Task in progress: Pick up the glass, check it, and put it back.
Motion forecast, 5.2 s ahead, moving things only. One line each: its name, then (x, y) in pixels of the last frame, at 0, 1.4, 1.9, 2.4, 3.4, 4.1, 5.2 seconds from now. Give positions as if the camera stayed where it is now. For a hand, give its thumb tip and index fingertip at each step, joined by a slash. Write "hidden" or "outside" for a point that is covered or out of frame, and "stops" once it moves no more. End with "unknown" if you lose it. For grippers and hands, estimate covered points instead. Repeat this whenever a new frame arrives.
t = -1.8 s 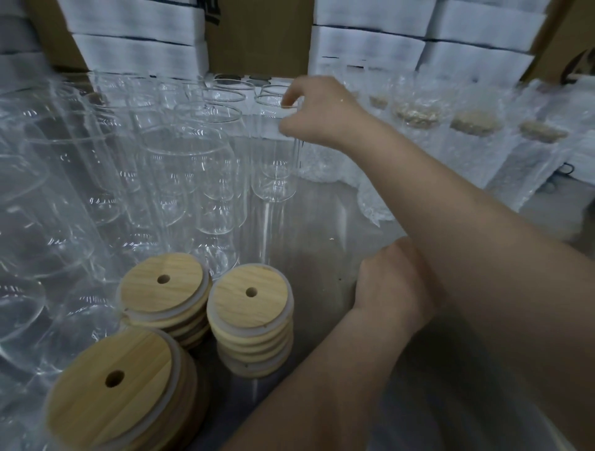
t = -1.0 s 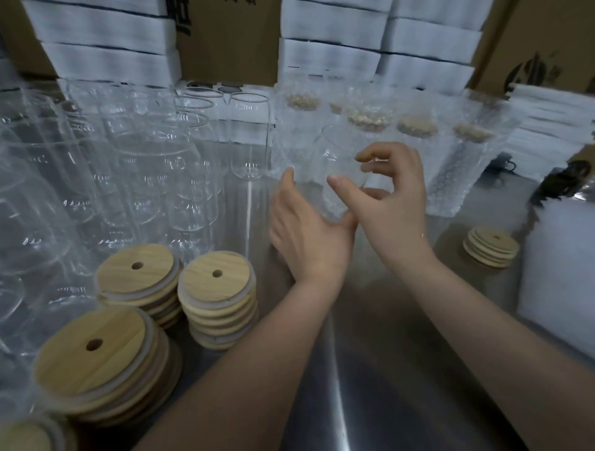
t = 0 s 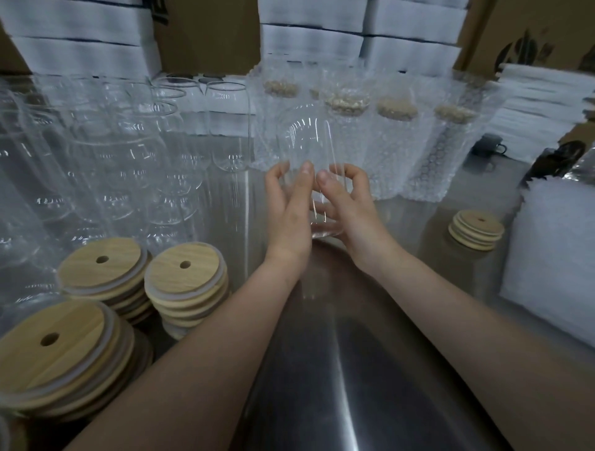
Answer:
clear drinking glass: (311, 169) (298, 188) (313, 193) (314, 194) (315, 188) (315, 196) (319, 195)
left hand: (305, 171)/(298, 172) (258, 180)/(296, 173) (272, 180)/(324, 182) (272, 176)/(315, 180) (279, 177)/(316, 182) (268, 170)/(320, 177) (272, 175)/(326, 178)
right hand: (314, 171)/(327, 168) (312, 178)/(313, 158) (303, 204)/(314, 186) (325, 193)/(329, 168) (300, 210)/(346, 173) (313, 215)/(320, 207) (330, 209)/(316, 194)

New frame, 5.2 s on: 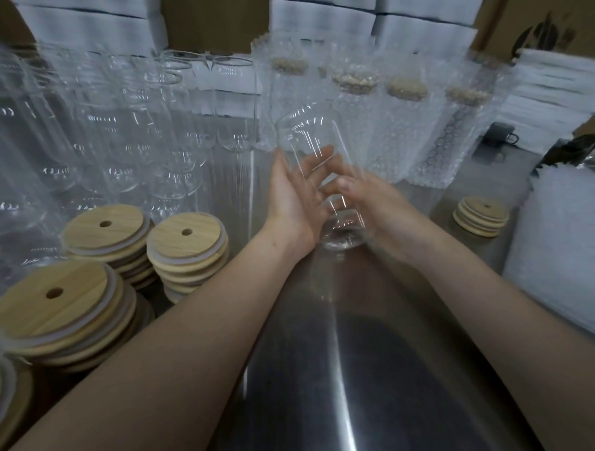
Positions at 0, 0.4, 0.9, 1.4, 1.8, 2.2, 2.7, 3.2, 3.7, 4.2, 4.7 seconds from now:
clear drinking glass: (323, 173) (320, 170) (336, 157) (331, 149) (342, 151) (350, 158) (352, 174) (344, 164) (351, 156) (362, 188) (362, 178)
left hand: (277, 152)/(331, 156) (282, 153)/(332, 160) (304, 139)/(331, 152) (363, 162)/(305, 131) (372, 176)/(315, 112) (380, 187)/(337, 109) (365, 205)/(373, 134) (360, 191)/(333, 120) (391, 183)/(327, 125) (385, 179)/(345, 135) (364, 148)/(349, 144)
right hand: (333, 185)/(320, 171) (312, 189)/(335, 158) (314, 184)/(371, 139) (384, 142)/(373, 108) (389, 129)/(375, 112) (396, 131)/(385, 136) (399, 125)/(390, 155) (361, 156)/(370, 129) (404, 127)/(387, 102) (416, 130)/(399, 118) (405, 130)/(397, 126)

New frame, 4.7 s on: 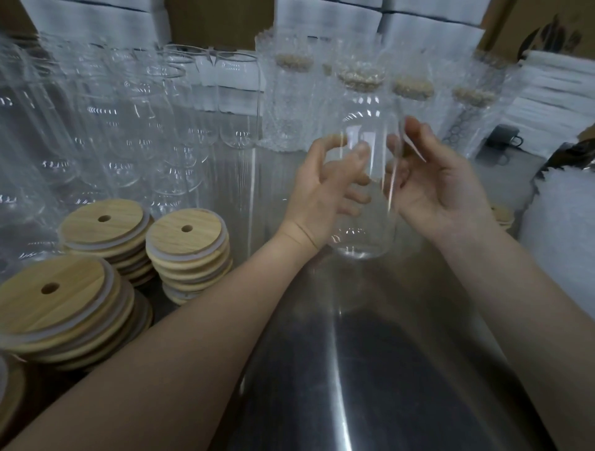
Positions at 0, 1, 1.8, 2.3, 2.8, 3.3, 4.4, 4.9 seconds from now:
clear drinking glass: (366, 177) (343, 158) (335, 164) (331, 168) (345, 169) (353, 171) (314, 145) (315, 148)
left hand: (370, 146)/(354, 142) (341, 129)/(351, 150) (318, 127)/(358, 153) (305, 132)/(354, 161) (315, 135)/(368, 154) (322, 142)/(376, 157) (334, 142)/(307, 140) (351, 173)/(289, 132)
right hand: (411, 129)/(403, 125) (330, 183)/(367, 145) (370, 164)/(355, 132) (339, 208)/(347, 124) (316, 207)/(359, 136) (349, 150)/(374, 138) (416, 154)/(398, 150) (434, 196)/(465, 197)

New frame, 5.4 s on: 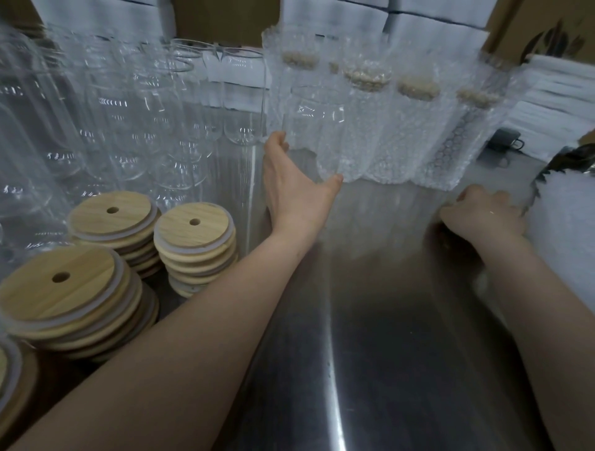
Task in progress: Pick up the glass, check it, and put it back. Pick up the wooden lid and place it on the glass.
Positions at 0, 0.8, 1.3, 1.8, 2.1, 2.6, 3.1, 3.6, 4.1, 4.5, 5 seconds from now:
round wooden lid with hole: hidden (387, 188) (385, 187) (373, 183) (375, 182) (390, 188) (375, 184) (384, 178) (382, 179) (382, 181) (390, 175)
right hand: (441, 203)/(465, 201) (392, 161)/(377, 165) (356, 185)/(369, 164) (366, 196)/(360, 160) (374, 175)/(359, 162) (379, 157)/(374, 160) (365, 209)/(367, 151) (379, 163)/(371, 168) (361, 174)/(370, 154) (388, 162)/(369, 161) (371, 179)/(390, 154)

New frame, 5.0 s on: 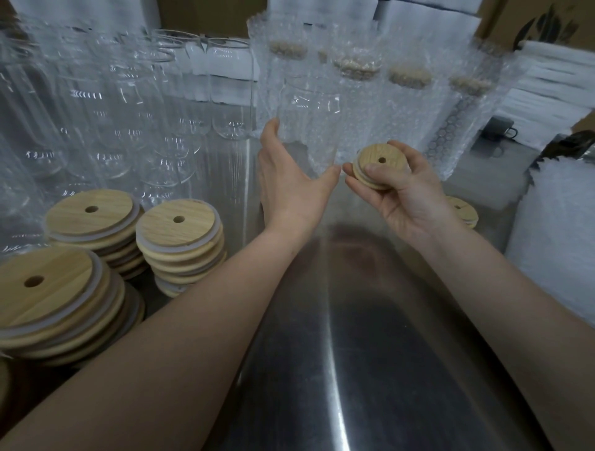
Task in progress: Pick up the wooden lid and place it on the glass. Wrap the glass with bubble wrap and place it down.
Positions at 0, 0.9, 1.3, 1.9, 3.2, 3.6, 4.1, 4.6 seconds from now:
clear drinking glass: (308, 133) (317, 132) (346, 149) (349, 151) hidden hidden (278, 144) (278, 144)
round wooden lid with hole: (381, 166) (402, 151) (422, 127) (401, 125) hidden hidden (283, 82) (283, 82)
left hand: (339, 163)/(276, 121) (335, 167)/(275, 110) (332, 187)/(327, 103) (326, 188)/(340, 109) unknown
right hand: (363, 170)/(382, 144) (426, 138)/(401, 124) (431, 107)/(426, 90) (398, 124)/(403, 89) unknown

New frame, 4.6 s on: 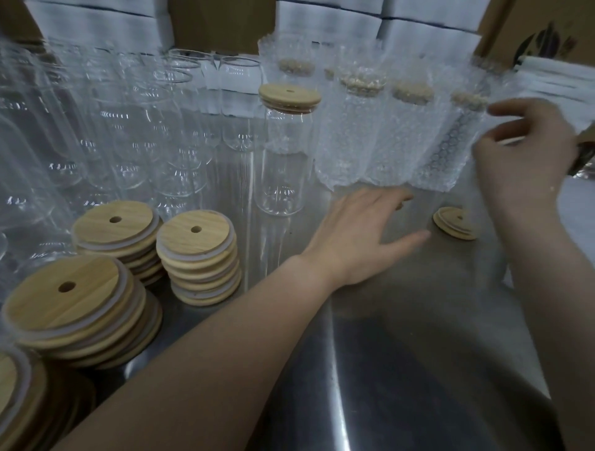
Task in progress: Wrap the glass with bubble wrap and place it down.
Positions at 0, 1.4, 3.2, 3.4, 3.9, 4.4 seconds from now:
clear drinking glass: (284, 156) (284, 156) (311, 118) (370, 109) (391, 136) (385, 145)
round wooden lid with hole: (289, 97) (289, 97) (338, 62) (430, 62) (419, 61) (413, 72)
bubble wrap bag: hidden (380, 209) (405, 185) (365, 191) (374, 191) (373, 191)

